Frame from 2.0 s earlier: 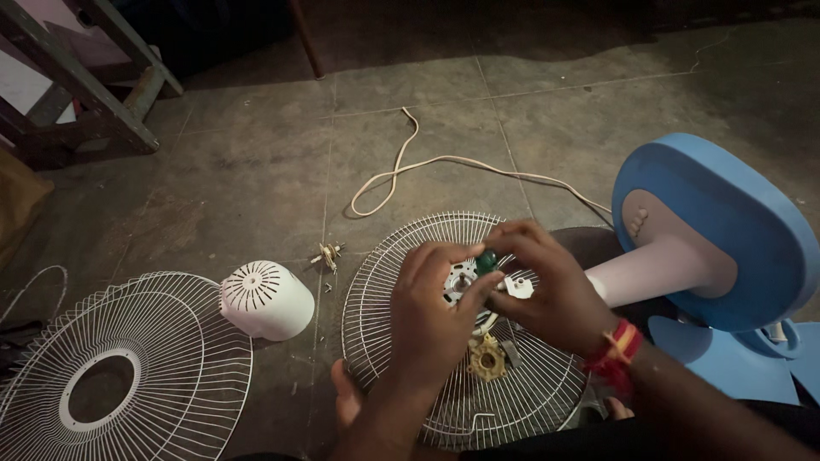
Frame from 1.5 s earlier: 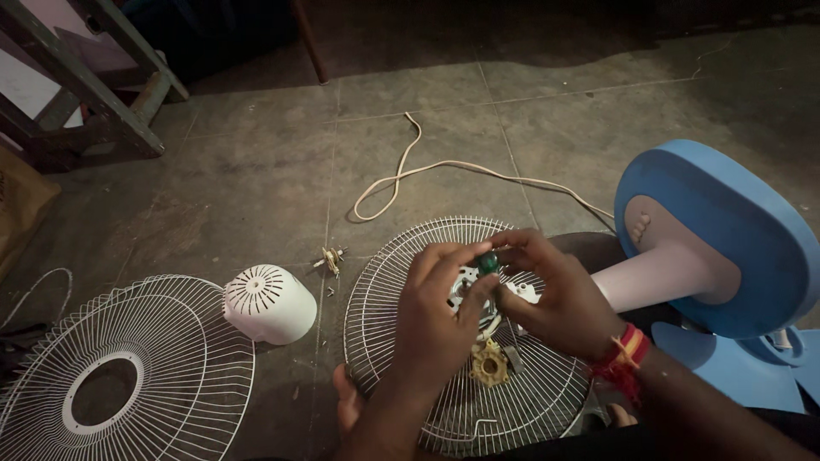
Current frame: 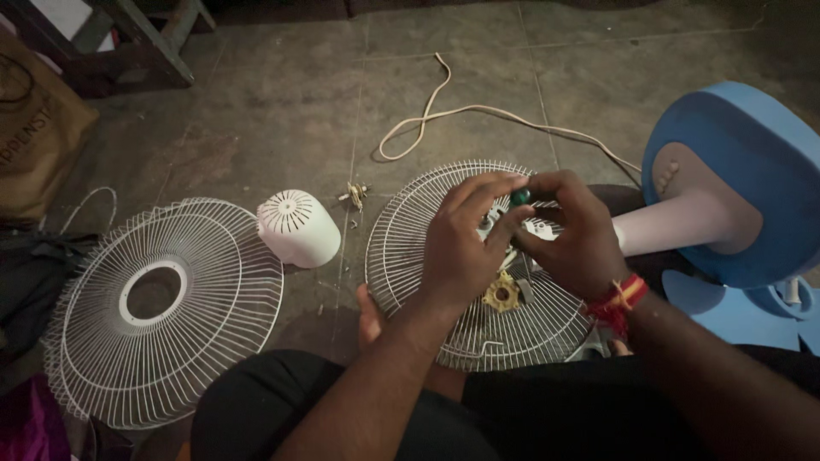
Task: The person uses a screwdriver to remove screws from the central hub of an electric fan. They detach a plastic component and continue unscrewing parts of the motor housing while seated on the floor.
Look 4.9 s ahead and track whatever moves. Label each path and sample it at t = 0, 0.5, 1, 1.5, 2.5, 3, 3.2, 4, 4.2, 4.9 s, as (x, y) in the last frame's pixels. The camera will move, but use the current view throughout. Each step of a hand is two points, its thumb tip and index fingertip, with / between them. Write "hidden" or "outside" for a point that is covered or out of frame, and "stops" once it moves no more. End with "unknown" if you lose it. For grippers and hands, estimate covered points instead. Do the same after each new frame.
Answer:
green-handled screwdriver: (519, 200) (518, 197) (501, 201) (454, 180) (453, 181) (513, 200) (531, 194) (567, 190) (564, 192) (547, 213)
left hand: (531, 213)/(521, 182) (535, 210)/(518, 179) (508, 191)/(485, 178) (429, 155)/(408, 148) (431, 155)/(410, 150) (538, 206)/(515, 183) (533, 223)/(499, 182) (512, 254)/(477, 197) (507, 255)/(475, 194) (547, 214)/(541, 160)
right hand: (511, 225)/(529, 185) (518, 230)/(532, 178) (555, 220)/(556, 207) (515, 248)/(516, 240) (526, 231)/(528, 233) (530, 247)/(515, 207) (531, 225)/(524, 206) (549, 211)/(549, 193) (544, 213)/(544, 201) (536, 242)/(529, 225)

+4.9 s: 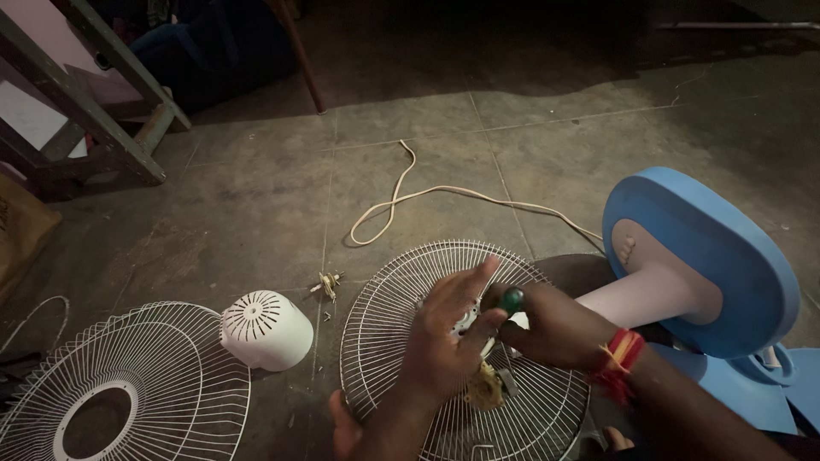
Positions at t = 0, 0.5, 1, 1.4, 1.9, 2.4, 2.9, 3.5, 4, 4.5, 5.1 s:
green-handled screwdriver: (510, 303) (474, 284) (492, 291) (473, 294) (489, 287) (490, 292) (482, 296) (477, 293) (477, 302) (483, 302) (500, 282)
left hand: (504, 316)/(492, 263) (497, 296)/(467, 281) (500, 291)/(497, 274) (504, 296)/(471, 285) (495, 305)/(488, 261) (497, 305)/(498, 271) (509, 307)/(491, 271) (513, 305)/(479, 273) (511, 313)/(467, 295) (507, 314)/(493, 281) (502, 300)/(479, 270)
right hand: (504, 334)/(495, 316) (483, 320)/(482, 274) (493, 319)/(483, 294) (484, 326)/(476, 298) (489, 325)/(474, 271) (493, 313)/(489, 244) (491, 317)/(484, 252) (490, 322)/(484, 259) (484, 329)/(480, 298) (487, 337)/(479, 285) (493, 315)/(489, 295)

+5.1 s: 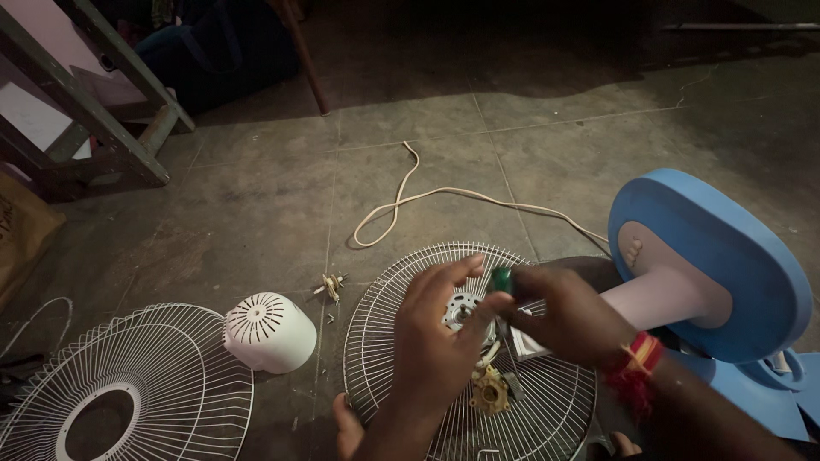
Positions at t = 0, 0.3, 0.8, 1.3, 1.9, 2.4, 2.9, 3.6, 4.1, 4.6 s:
green-handled screwdriver: (502, 283) (546, 259) (542, 262) (544, 265) (552, 269) (556, 265) (557, 268) (549, 269) (526, 267) (508, 280)
left hand: (504, 302)/(481, 271) (488, 340)/(488, 342) (499, 329)/(491, 323) (508, 345)/(498, 325) (509, 349)/(493, 320) (503, 351)/(496, 336) (502, 344)/(495, 315) (491, 342)/(490, 322) (489, 373)/(473, 325) (450, 339)/(435, 335)
right hand: (495, 316)/(491, 297) (536, 258)/(536, 249) (533, 259)/(528, 255) (536, 260)/(532, 262) (546, 257)/(541, 266) (549, 253)/(543, 261) (549, 254)/(543, 261) (545, 252)/(536, 261) (517, 268)/(514, 258) (493, 296)/(498, 285)

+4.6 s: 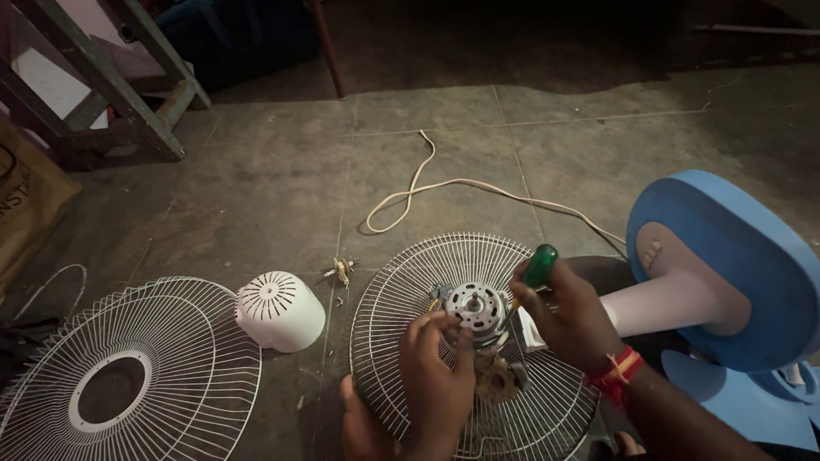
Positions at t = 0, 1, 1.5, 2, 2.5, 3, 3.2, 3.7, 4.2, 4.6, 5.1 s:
green-handled screwdriver: (532, 277) (521, 287) (517, 302) (511, 313) (493, 303) (497, 291) (498, 300) (496, 298) stops
left hand: (468, 332)/(453, 327) (464, 327)/(457, 326) (460, 327)/(452, 320) (507, 294)/(524, 255) (544, 293)/(515, 268) (525, 305)/(495, 278) (540, 312)/(491, 288) (530, 308)/(496, 283) (530, 307)/(511, 275) (524, 304)/(527, 268) (533, 311)/(507, 266)
right hand: (515, 291)/(521, 281) (508, 308)/(504, 291) (504, 320)/(505, 306) (509, 331)/(490, 300) (502, 328)/(503, 275) (504, 325)/(508, 270) (502, 328)/(508, 271) (503, 327)/(502, 250) (508, 331)/(505, 250) (516, 318)/(511, 244) (510, 321)/(508, 254)

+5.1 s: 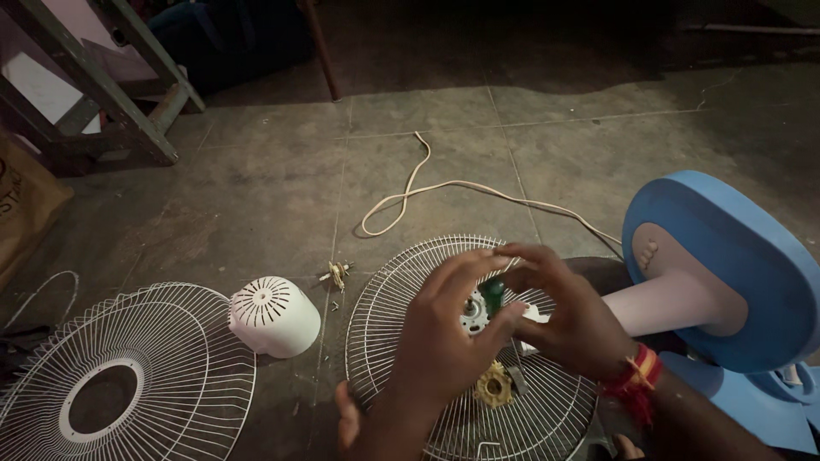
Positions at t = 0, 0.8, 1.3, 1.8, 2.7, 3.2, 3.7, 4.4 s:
green-handled screwdriver: (493, 293) (506, 293) (514, 292) (494, 288) (408, 279) (408, 282) (464, 285) (463, 283)
left hand: (525, 310)/(498, 266) (524, 314)/(522, 264) (515, 299)/(516, 258) (508, 300)/(499, 248) (404, 246)/(378, 226) (404, 248)/(381, 229) (482, 294)/(469, 267) (482, 295)/(473, 266)
right hand: (503, 320)/(501, 253) (506, 316)/(504, 249) (508, 321)/(505, 239) (501, 315)/(502, 254) (496, 335)/(503, 338) (489, 327)/(501, 327) (477, 345)/(474, 307) (468, 327)/(467, 303)

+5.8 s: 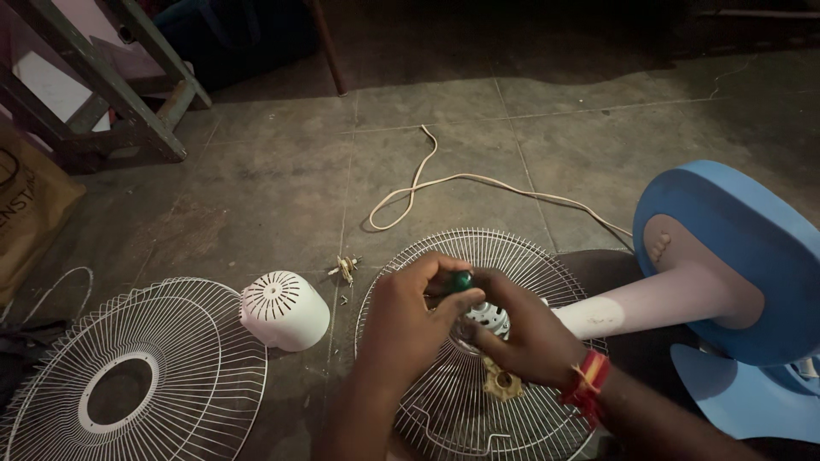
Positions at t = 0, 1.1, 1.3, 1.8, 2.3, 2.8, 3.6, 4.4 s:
green-handled screwdriver: (460, 282) (438, 284) (451, 280) (441, 282) (444, 282) hidden hidden hidden
left hand: (477, 296)/(463, 274) (429, 291)/(441, 253) (442, 290)/(451, 260) (446, 286)/(445, 255) (451, 219)/(481, 225) (478, 213)/(496, 237) (448, 224)/(454, 217) (464, 238)/(485, 227)
right hand: (463, 330)/(460, 276) (425, 304)/(411, 282) (438, 303)/(430, 287) (441, 303)/(446, 262) (439, 308)/(430, 302) (454, 305)/(449, 293) (409, 320)/(412, 300) (428, 319)/(446, 317)

